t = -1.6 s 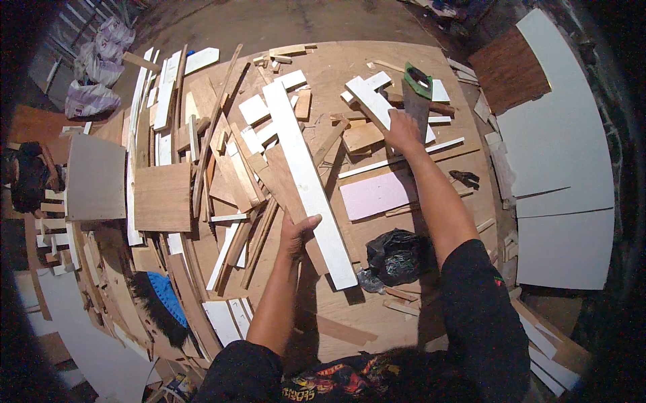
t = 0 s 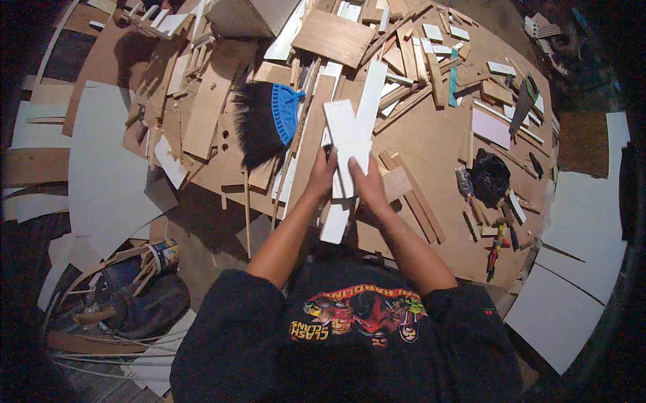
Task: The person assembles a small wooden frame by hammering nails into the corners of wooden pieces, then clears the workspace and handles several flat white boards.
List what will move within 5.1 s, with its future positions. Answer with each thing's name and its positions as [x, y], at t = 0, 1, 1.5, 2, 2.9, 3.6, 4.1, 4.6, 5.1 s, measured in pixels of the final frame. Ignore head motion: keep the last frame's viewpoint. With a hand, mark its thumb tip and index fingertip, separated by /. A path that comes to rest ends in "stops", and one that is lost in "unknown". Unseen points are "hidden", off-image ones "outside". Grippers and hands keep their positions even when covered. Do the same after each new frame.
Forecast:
long white board: [359, 141] [331, 155] [329, 146] [331, 146] [316, 145] [312, 146] stops
short white board: [344, 147] [362, 161] [366, 157] [361, 156] [338, 155] [331, 154] stops
left hand: [335, 149]/[339, 148] [331, 176]/[317, 157] [333, 176]/[316, 152] [337, 173]/[313, 148] [317, 161]/[301, 150] [333, 170]/[301, 148] [347, 173]/[323, 148] [377, 199]/[370, 175] [333, 226]/[313, 200]
right hand: [353, 159]/[359, 152] [367, 172]/[374, 171] [373, 166]/[379, 166] [369, 164]/[376, 166] [342, 169]/[360, 161] [341, 175]/[360, 175] [368, 193]/[383, 179] [400, 197]/[414, 185] [335, 202]/[348, 194]

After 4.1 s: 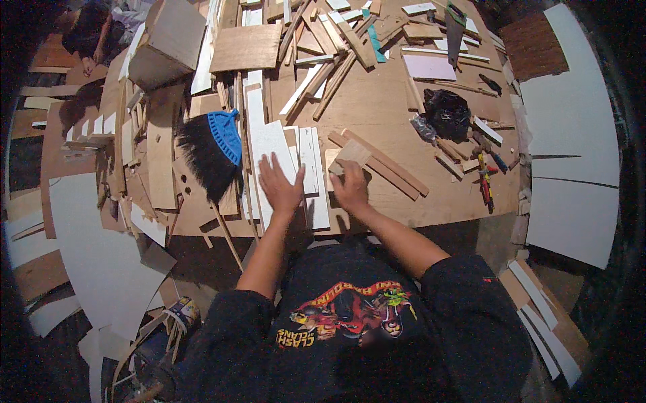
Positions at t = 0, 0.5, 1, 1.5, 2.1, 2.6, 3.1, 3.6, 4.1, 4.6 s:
small brown plywood rectangle: [351, 158] [349, 161] [350, 160] [350, 160] [350, 160] [349, 160] [286, 165] [266, 167] [276, 165] [334, 146]
narrow brown wood strips: [381, 164] [381, 164] [381, 164] [381, 164] [381, 164] [374, 156] [368, 127] [305, 141] [301, 151] [301, 151]
left hand: [302, 168]/[271, 155] [342, 181]/[326, 160] [313, 224]/[284, 207] [308, 214]/[276, 200] [313, 203]/[287, 191] [359, 178]/[341, 154] [305, 177]/[279, 167] [286, 174]/[260, 167] [296, 178]/[269, 166] [296, 175]/[273, 162]
right hand: [330, 178]/[339, 159] [364, 169]/[373, 152] [306, 200]/[316, 188] [308, 182]/[323, 183] [326, 179]/[329, 170] [382, 174]/[390, 162] [370, 155]/[375, 146] [308, 163]/[315, 155] [291, 163]/[299, 157] [349, 140]/[353, 140]

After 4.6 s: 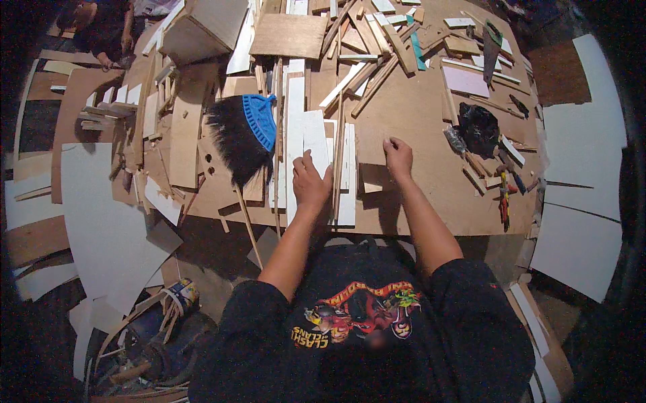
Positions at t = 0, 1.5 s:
small brown plywood rectangle: [372, 145] [366, 165]
left hand: [331, 167]/[309, 151] [453, 176]/[453, 181]
right hand: [387, 142]/[390, 142] [459, 179]/[468, 167]

